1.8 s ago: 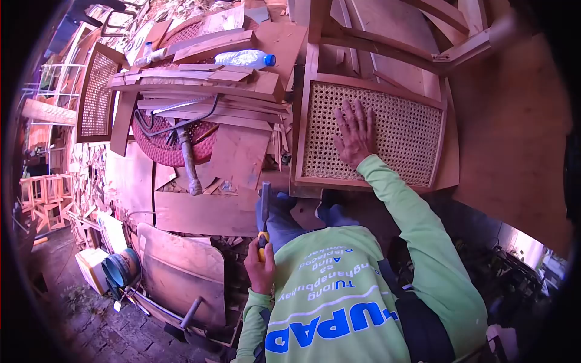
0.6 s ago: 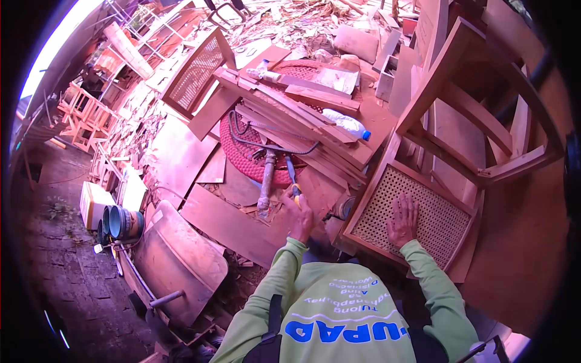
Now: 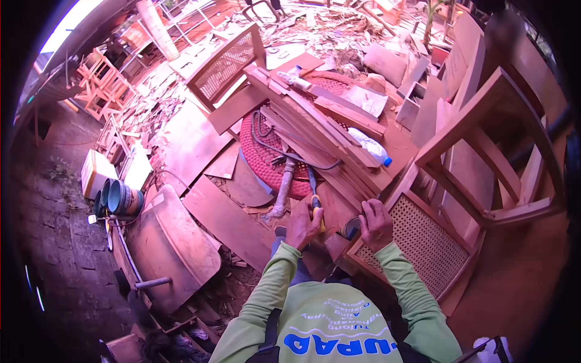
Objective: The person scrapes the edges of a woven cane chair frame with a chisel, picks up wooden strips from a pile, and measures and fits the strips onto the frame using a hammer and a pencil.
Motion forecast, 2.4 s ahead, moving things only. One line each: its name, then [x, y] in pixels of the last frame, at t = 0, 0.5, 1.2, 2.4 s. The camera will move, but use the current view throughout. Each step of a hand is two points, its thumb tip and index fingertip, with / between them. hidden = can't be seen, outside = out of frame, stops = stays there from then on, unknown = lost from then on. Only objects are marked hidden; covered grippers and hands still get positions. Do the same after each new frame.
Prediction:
left hand: [322, 211]/[311, 207] [307, 238]/[302, 230] unknown
right hand: [362, 217]/[365, 202] [353, 208]/[357, 201] unknown

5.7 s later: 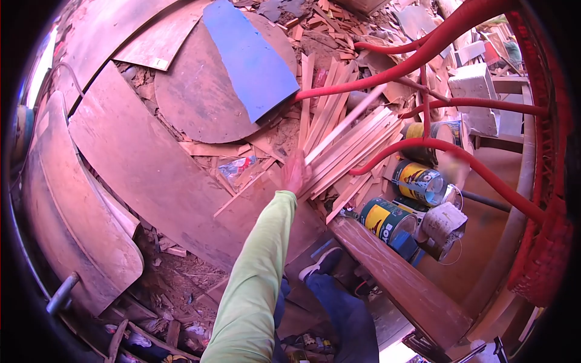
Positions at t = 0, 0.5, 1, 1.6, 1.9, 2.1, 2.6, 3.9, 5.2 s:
thin wooden strip: hidden hidden hidden [330, 177] [342, 180] [325, 195] [326, 167] [330, 179] hidden
thin wooden strip: hidden hidden hidden hidden [358, 178] [353, 183] [341, 174] [342, 187] hidden

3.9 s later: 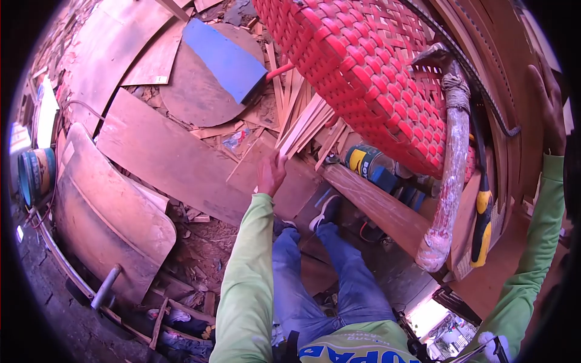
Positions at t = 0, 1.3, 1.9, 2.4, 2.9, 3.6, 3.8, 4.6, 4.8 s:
thin wooden strip: [298, 130] [489, 172] [500, 216] [478, 244] [470, 243] [474, 245] [474, 243] [468, 240] [473, 244]
thin wooden strip: [305, 132] [543, 232] [504, 265] [486, 253] [493, 269] [495, 276] [494, 272] [488, 264] [492, 275]
left hand: [284, 155]/[280, 152] outside [493, 285]/[496, 272] [487, 266]/[492, 261] [471, 270]/[481, 263] [466, 283]/[476, 277] [472, 274]/[479, 267] [465, 272]/[475, 266] [475, 274]/[483, 270]

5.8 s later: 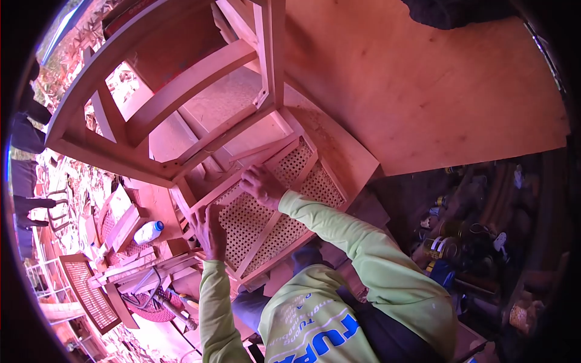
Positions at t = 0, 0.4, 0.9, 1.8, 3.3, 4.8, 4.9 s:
claw hammer: [174, 309] [174, 309] [174, 309] [174, 309] [149, 306] [270, 156] [281, 153]
thin wooden strip: [239, 188] [241, 187] [264, 199] [270, 218] stops
left hand: [215, 217]/[218, 207] [215, 215]/[215, 204] [227, 235]/[231, 223] [232, 258]/[219, 247] [153, 315]/[151, 320] [269, 171]/[265, 150] [279, 166]/[276, 144]
right hand: [251, 191]/[244, 183] [256, 186]/[250, 180] [307, 155]/[300, 136] [308, 152]/[299, 136] [310, 147]/[302, 132] [301, 156]/[315, 135] [302, 155]/[315, 136]

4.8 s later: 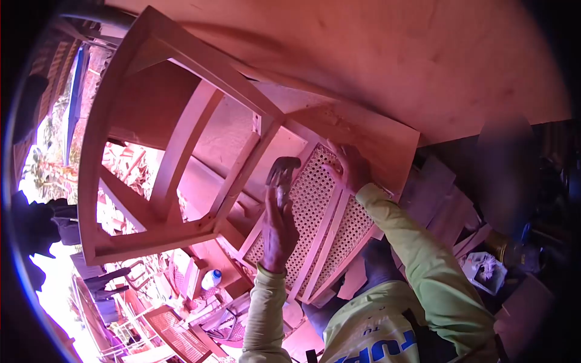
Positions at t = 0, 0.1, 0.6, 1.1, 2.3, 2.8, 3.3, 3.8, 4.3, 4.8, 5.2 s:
claw hammer: [281, 191] [293, 182] [311, 169] [312, 168] [280, 223] [288, 207] [294, 193] [300, 174] [304, 239] [279, 238] [275, 235]
left hand: [288, 206]/[274, 186] [297, 194]/[284, 173] [314, 183]/[307, 160] [313, 182]/[308, 159] [289, 232]/[275, 216] [296, 218]/[283, 199] [303, 208]/[293, 193] [308, 188]/[296, 166] [310, 251]/[301, 236] [288, 251]/[279, 241] [286, 249]/[273, 237]
right hand: [325, 166]/[331, 138] [326, 165]/[330, 139] [339, 162]/[331, 139] [343, 163]/[331, 140] [339, 158]/[329, 139] [339, 158]/[330, 138] [340, 162]/[330, 139] [340, 159]/[331, 138] stops

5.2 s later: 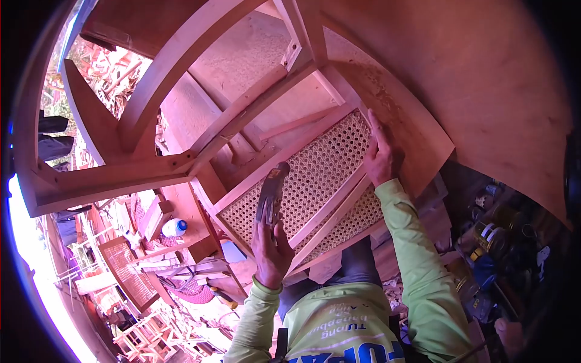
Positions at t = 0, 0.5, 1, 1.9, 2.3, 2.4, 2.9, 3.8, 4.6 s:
claw hammer: [269, 204] [273, 201] [264, 203] [293, 176] [318, 156] [325, 153] [309, 178] [268, 200] [250, 217]
left hand: [277, 225]/[265, 207] [282, 218]/[270, 197] [278, 222]/[264, 202] [299, 199]/[292, 176] [317, 182]/[314, 155] [325, 177]/[324, 148] [309, 204]/[303, 179] [279, 224]/[267, 206] [260, 238]/[249, 223]

